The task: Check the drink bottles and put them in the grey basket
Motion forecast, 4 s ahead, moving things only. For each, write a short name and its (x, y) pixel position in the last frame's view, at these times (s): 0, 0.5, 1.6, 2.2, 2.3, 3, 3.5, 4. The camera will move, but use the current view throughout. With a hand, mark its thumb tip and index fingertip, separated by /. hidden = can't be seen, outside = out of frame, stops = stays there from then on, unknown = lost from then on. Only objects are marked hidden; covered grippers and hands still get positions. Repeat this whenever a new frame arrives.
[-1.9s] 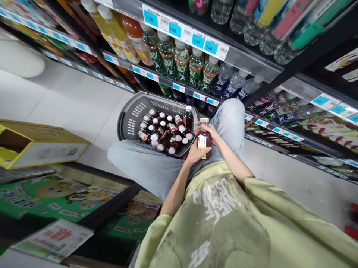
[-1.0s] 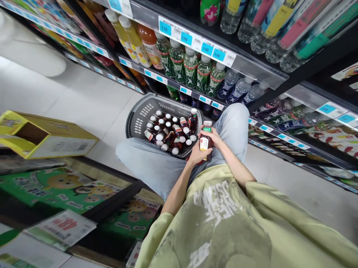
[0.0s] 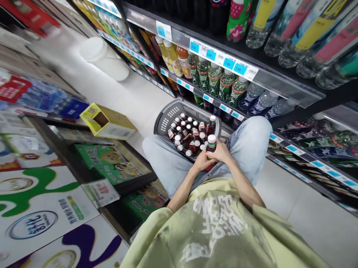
dark tea bottle with white cap: (211, 147) (199, 154) (195, 150) (174, 128) (175, 125) (190, 126) (192, 131) (192, 134)
left hand: (216, 160)/(212, 150) (203, 158)/(201, 148) (192, 153)/(196, 148) (177, 130)/(178, 125) (179, 127)/(179, 122) (193, 127)/(194, 122) (193, 131)/(197, 128) (196, 133)/(196, 131)
right hand: (207, 153)/(209, 141) (203, 161)/(199, 149) (200, 156)/(199, 145) (202, 154)/(201, 150) stops

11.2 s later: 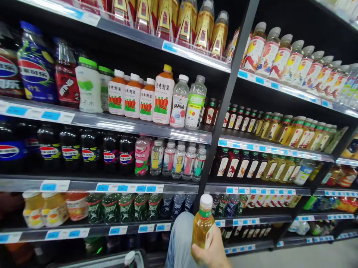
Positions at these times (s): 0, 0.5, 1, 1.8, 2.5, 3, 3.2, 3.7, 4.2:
yellow tea bottle with white cap: (202, 229) outside outside outside outside outside outside outside outside

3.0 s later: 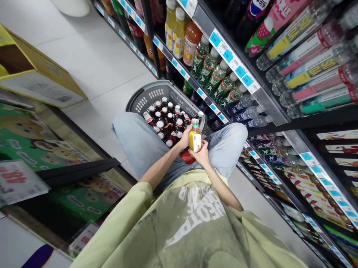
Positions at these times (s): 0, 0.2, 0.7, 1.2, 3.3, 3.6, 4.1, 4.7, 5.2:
left hand: (193, 120)/(200, 128) (191, 119)/(199, 127) (190, 117)/(198, 122) (196, 121)/(200, 122) (198, 123)/(196, 121) (197, 125)/(195, 122) (195, 128)/(191, 128) (195, 131)/(191, 129) (197, 131)/(194, 128)
right hand: (188, 150)/(200, 141) (189, 150)/(197, 141) (196, 146)/(197, 140) (202, 137)/(190, 143) (197, 139)/(194, 142) (192, 145)/(198, 143) (181, 152)/(189, 143) (181, 152)/(192, 142) (182, 150)/(192, 142)

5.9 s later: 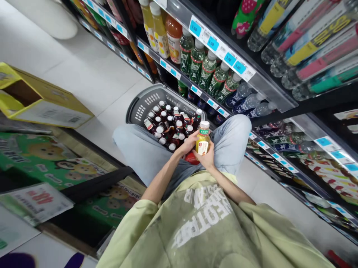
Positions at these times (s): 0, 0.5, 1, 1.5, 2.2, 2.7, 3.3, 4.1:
yellow tea bottle with white cap: (203, 141) (198, 143) (200, 141) (199, 141) (199, 141) (199, 141) (197, 141) (196, 140)
left hand: (202, 139)/(208, 130) (197, 149)/(199, 135) (200, 145)/(200, 133) (201, 144)/(201, 132) (202, 145)/(201, 132) (202, 145)/(201, 133) (202, 144)/(200, 136) (202, 142)/(198, 134)
right hand: (193, 150)/(206, 140) (189, 152)/(202, 140) (190, 151)/(201, 140) (191, 151)/(201, 140) (192, 150)/(202, 139) (192, 150)/(202, 139) (192, 150)/(201, 140) (191, 152)/(198, 140)

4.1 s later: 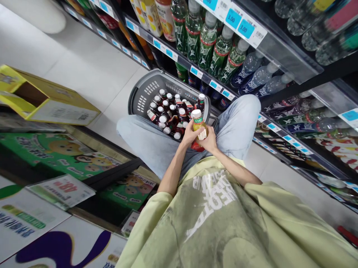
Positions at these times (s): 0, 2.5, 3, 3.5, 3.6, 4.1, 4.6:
right hand: (196, 139)/(202, 127) (204, 123)/(194, 136) stops

